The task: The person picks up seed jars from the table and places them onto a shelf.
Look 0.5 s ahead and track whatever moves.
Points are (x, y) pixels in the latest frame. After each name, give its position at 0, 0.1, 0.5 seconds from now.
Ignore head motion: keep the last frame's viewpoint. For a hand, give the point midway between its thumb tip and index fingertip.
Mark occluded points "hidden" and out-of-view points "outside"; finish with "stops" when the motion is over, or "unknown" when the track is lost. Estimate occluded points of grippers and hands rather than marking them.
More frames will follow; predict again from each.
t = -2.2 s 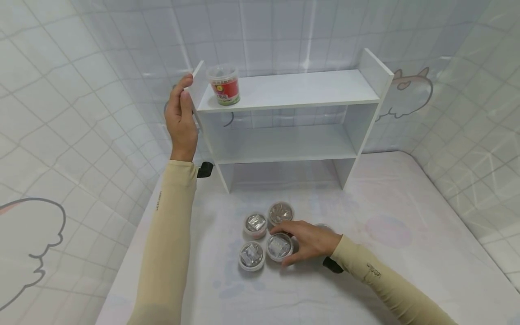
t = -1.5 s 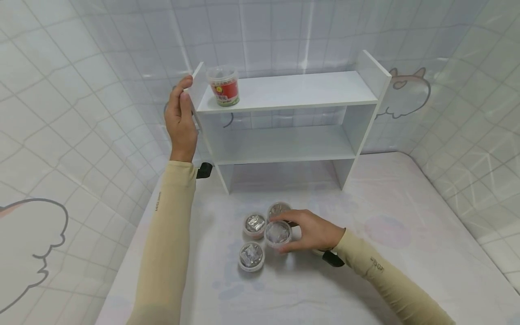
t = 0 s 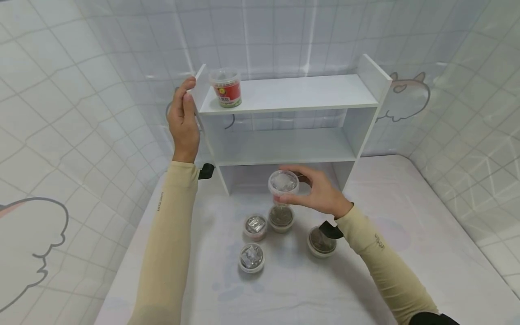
clear seed jar with red label: (284, 187) (284, 182) (287, 166)
right hand: (274, 185) (275, 180) (277, 161)

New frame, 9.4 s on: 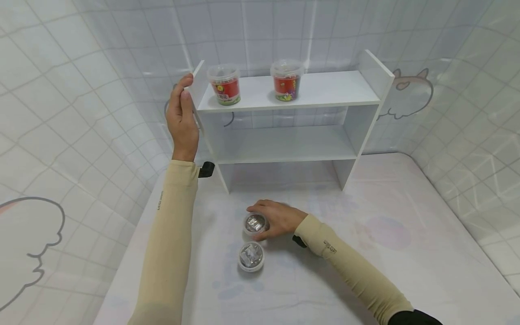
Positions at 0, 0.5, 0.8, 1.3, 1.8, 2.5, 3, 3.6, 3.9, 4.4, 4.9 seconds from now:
clear seed jar with red label: (256, 226) (256, 226) (255, 223) (258, 216) (266, 206) (276, 194) (285, 184) (295, 172) (300, 163) (309, 146) (321, 118)
right hand: (243, 226) (243, 226) (243, 224) (245, 217) (253, 206) (267, 191) (275, 183) (285, 168) (292, 160) (300, 140) (314, 112)

